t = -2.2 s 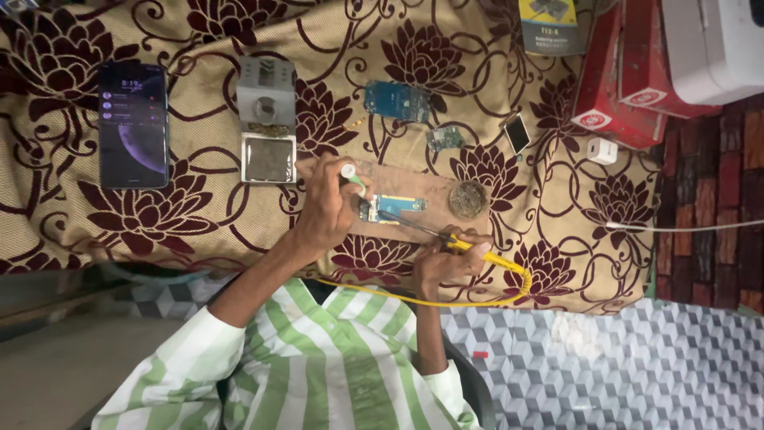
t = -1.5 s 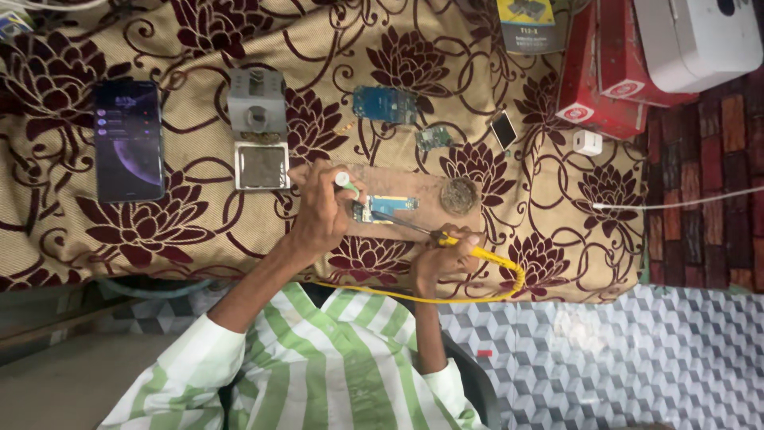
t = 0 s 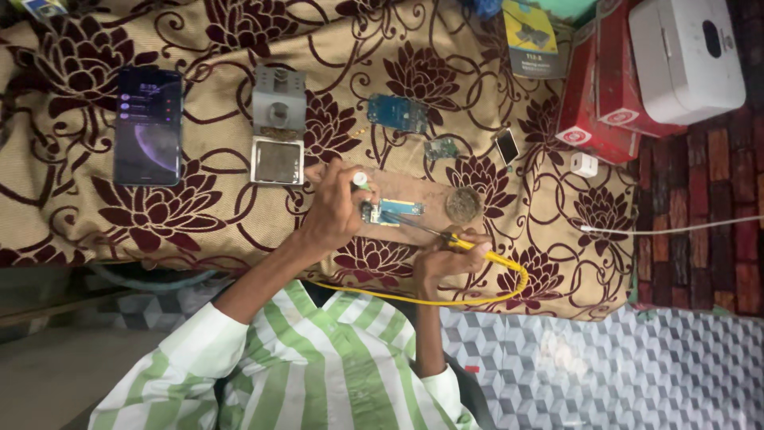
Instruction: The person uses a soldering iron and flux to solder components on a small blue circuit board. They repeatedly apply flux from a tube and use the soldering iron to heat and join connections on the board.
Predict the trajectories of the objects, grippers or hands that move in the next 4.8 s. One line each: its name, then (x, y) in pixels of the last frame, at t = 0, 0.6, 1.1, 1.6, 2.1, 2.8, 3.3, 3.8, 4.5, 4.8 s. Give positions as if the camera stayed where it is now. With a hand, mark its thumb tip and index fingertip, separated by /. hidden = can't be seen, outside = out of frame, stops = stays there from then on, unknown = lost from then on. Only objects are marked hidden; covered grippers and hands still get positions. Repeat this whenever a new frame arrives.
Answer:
yellow soldering iron: (460, 244) (457, 243) (456, 242) (452, 244) (442, 230) (450, 233) (483, 267) (500, 271) (473, 267) (471, 266)
green and white flux tube: (363, 183) (363, 185) (364, 185) (363, 182) (364, 182) (355, 178) (348, 170) (383, 179) (349, 169) (342, 188)
left hand: (358, 192)/(362, 177) (355, 195)/(362, 175) (358, 192)/(364, 175) (359, 191)/(362, 175) (354, 194)/(363, 176) (349, 190)/(357, 173) (345, 182)/(350, 164) (380, 188)/(382, 177) (343, 175)/(351, 162) (337, 194)/(344, 182)
right hand: (491, 247)/(464, 241) (488, 244)/(463, 241) (482, 244)/(459, 240) (476, 240)/(454, 241) (454, 225)/(442, 227) (462, 223)/(445, 225) (483, 275)/(487, 259) (502, 282)/(506, 263) (466, 274)/(479, 258) (466, 274)/(477, 256)

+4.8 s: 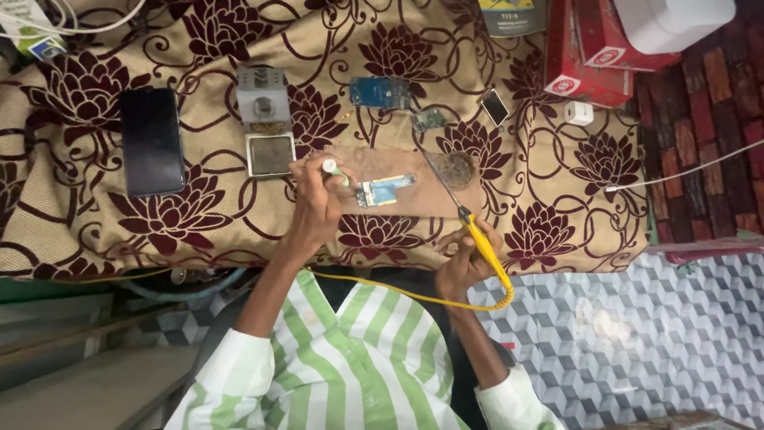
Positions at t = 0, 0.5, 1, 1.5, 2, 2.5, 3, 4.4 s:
yellow soldering iron: (475, 232) (470, 235) (462, 206) (450, 217) (454, 213) (457, 207) (455, 209) (454, 199)
green and white flux tube: (335, 172) (349, 156) (343, 167) (358, 179) (349, 162) (350, 161) (346, 174) (342, 166)
left hand: (331, 178)/(336, 166) (346, 168)/(355, 145) (347, 169)/(348, 157) (355, 172)/(358, 164) (350, 162)/(350, 154) (348, 170)/(352, 154) (346, 179)/(344, 166) (345, 182)/(340, 160)
right hand: (470, 239)/(481, 221) (481, 247)/(476, 226) (489, 208)/(467, 203) (476, 218)/(455, 210) (479, 214)/(459, 206) (484, 208)/(460, 202) (480, 207)/(459, 204) (477, 199)/(458, 197)

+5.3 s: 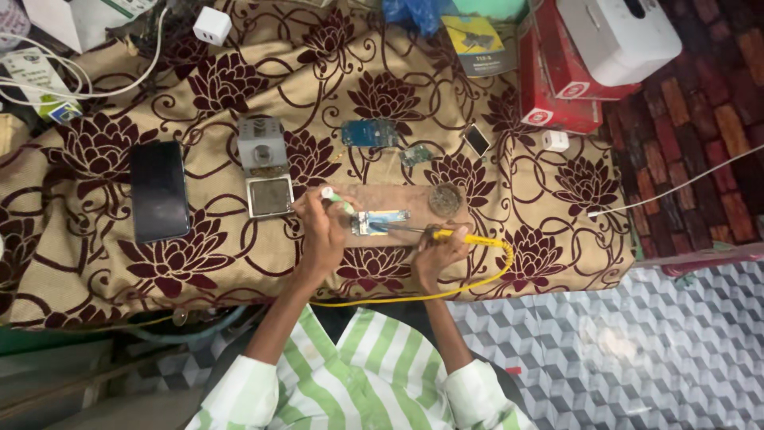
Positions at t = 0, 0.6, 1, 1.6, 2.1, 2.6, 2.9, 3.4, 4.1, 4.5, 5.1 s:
yellow soldering iron: (444, 234) (449, 233) (447, 235) (443, 234) (441, 232) (431, 227) (408, 231) (392, 220) (398, 218) (370, 194) (377, 186)
green and white flux tube: (337, 199) (328, 160) (321, 131) stops
left hand: (334, 208)/(337, 194) (317, 152)/(360, 136) (358, 197)/(369, 188) (341, 223)/(351, 217) (332, 224)/(341, 227) (330, 223)/(331, 221) (376, 221)/(380, 196) (394, 226)/(407, 195) (394, 218)/(407, 216) (369, 197)/(380, 202) (383, 197)/(381, 182)
right hand: (466, 231)/(446, 229) (473, 233)/(453, 229) (472, 232)/(452, 228) (466, 231)/(447, 231) (462, 227)/(445, 229) (436, 220)/(425, 225) (395, 228)/(399, 223) (378, 225)/(386, 227) (386, 252)/(392, 244) (424, 302)/(419, 298) (91, 390)/(124, 330)

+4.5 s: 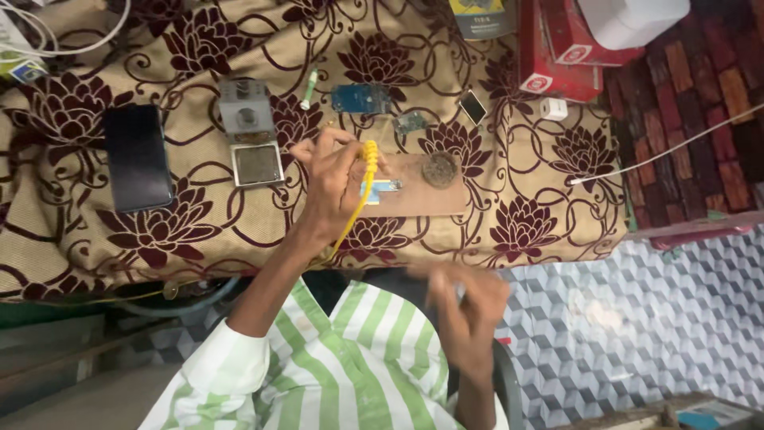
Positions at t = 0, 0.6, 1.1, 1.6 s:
yellow soldering iron: (368, 158) (375, 150) (383, 162) (378, 172)
left hand: (368, 161)/(379, 167) (382, 162)/(379, 146) (392, 176)/(387, 162) (377, 179)/(382, 163)
right hand: (426, 272)/(421, 268) (71, 364)/(104, 302) (140, 200)/(185, 173) (139, 198)/(175, 183)

